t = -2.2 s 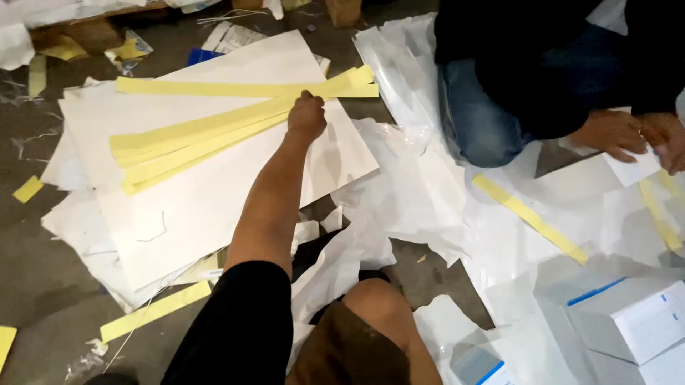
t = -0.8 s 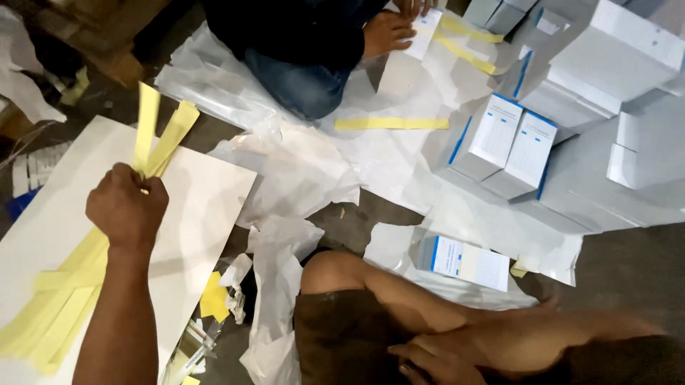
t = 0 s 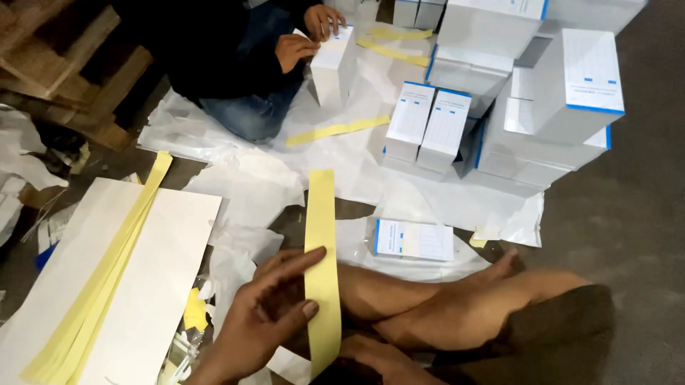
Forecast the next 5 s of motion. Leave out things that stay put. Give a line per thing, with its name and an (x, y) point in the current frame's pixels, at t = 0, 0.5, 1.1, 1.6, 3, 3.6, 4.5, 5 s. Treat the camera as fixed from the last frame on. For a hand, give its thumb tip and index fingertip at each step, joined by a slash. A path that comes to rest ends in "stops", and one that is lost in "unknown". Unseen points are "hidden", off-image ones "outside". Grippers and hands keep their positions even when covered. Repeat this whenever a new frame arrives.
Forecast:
long yellow paper strip: (324, 321) (404, 314) (415, 320) (432, 314) (391, 346) (397, 320) (405, 301) (405, 301)
left hand: (316, 308)/(324, 260) (381, 244)/(376, 216) (401, 298)/(399, 283) (396, 312)/(391, 297) (396, 315)/(393, 292) (399, 260)/(401, 248) (392, 181)/(408, 150) (391, 179)/(407, 152)
right hand: (342, 380)/(324, 351) (413, 339)/(406, 344) (419, 355)/(409, 329) (436, 301)/(423, 296) (399, 370)/(393, 365) (446, 215)/(441, 212) (435, 233)/(437, 227) (434, 234)/(436, 227)

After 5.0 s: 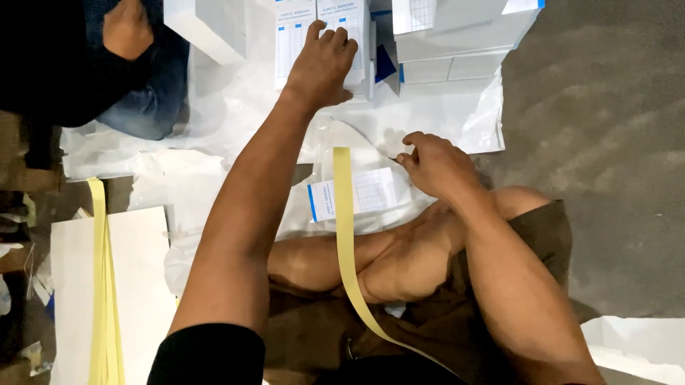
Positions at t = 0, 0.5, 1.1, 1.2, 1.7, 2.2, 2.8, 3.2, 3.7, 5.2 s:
left hand: (344, 93)/(349, 48) (343, 94)/(347, 46) (344, 93)/(347, 46) (343, 92)/(346, 45) (343, 91)/(345, 44) (344, 89)/(345, 39) (344, 87)/(345, 36) (344, 88)/(345, 36) (351, 94)/(344, 31) (283, 168)/(280, 161)
right hand: (400, 159)/(407, 144) (398, 158)/(406, 145) (397, 158)/(404, 144) (397, 158)/(405, 144) (398, 158)/(403, 143) (396, 157)/(403, 142) (395, 156)/(402, 141) (397, 156)/(402, 140) (395, 155)/(401, 139) (399, 132)/(403, 119)

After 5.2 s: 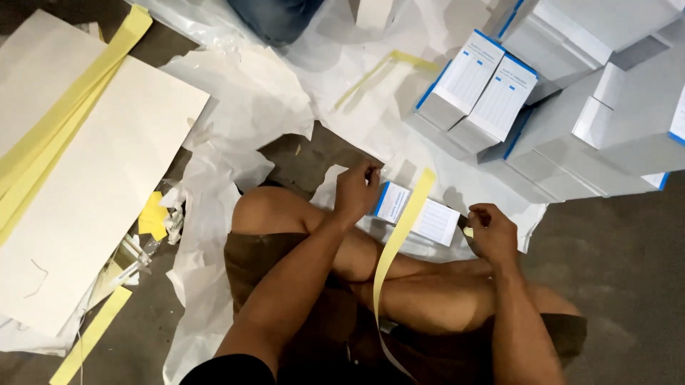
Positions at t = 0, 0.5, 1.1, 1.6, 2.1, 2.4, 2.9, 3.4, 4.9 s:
stack of blue-edged white cards: (469, 73) (469, 73) (469, 73) (469, 73) (480, 60) stops
left hand: (378, 171)/(379, 165) (385, 169)/(384, 163) (389, 164)/(388, 159) (391, 163)/(391, 160) (393, 162)/(393, 159) stops
right hand: (472, 215)/(475, 208) (491, 181)/(500, 166) (471, 120)/(494, 74) (448, 119)/(435, 91) (449, 111)/(440, 96) (451, 107)/(443, 96) (453, 103)/(444, 91) (454, 102)/(445, 90) (452, 97)/(450, 89)

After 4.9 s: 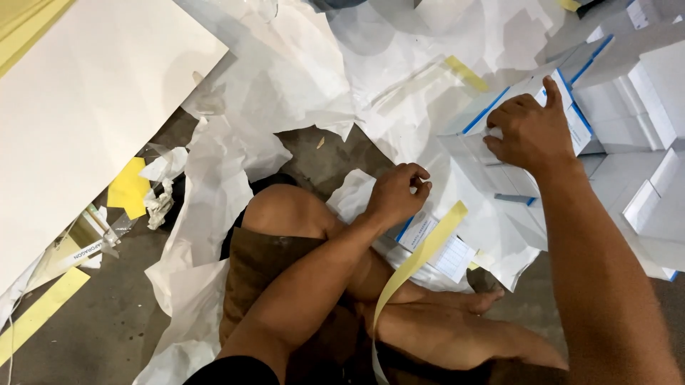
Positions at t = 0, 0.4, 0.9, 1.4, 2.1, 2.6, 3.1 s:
stack of blue-edged white cards: (530, 110) (529, 111) (526, 110) (524, 114) (524, 112) (522, 115) (525, 123)
left hand: (428, 186)/(424, 179) (428, 188)/(424, 180) (427, 187)/(422, 180) (426, 189)/(421, 182) (433, 187)/(428, 179) (468, 142)/(468, 129) (483, 137)/(462, 128)
right hand: (494, 138)/(496, 130) (494, 138)/(488, 121) (491, 139)/(484, 131) (485, 146)/(487, 131) (487, 140)/(488, 129) (481, 145)/(484, 121) (478, 155)/(482, 111)

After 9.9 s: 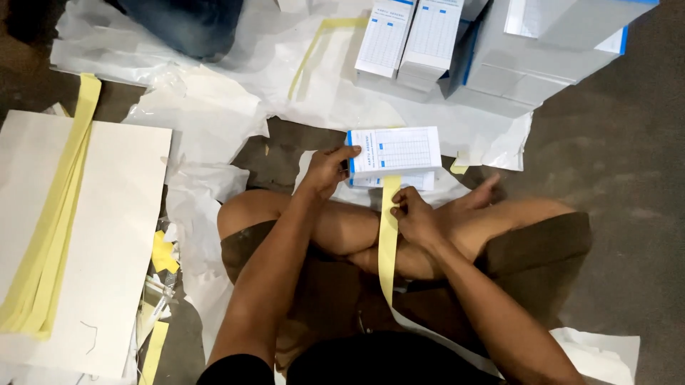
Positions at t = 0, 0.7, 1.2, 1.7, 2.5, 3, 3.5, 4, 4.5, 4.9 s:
stack of blue-edged white cards: (393, 151) (398, 162) stops
left hand: (355, 150)/(358, 149) (361, 154)/(359, 151) (363, 157)/(352, 153) (365, 158)/(358, 153) (357, 136)/(366, 153) (357, 200)/(360, 129) (362, 193)/(365, 124) (359, 193)/(361, 125) (358, 191)/(353, 121) (360, 200)/(354, 122)
right hand: (393, 211)/(397, 202) (395, 209)/(397, 201) (403, 211)/(409, 200) (439, 166)/(437, 177) (443, 163)/(434, 174) (444, 203)/(442, 133) (434, 200)/(440, 127) (433, 201)/(437, 125) stops

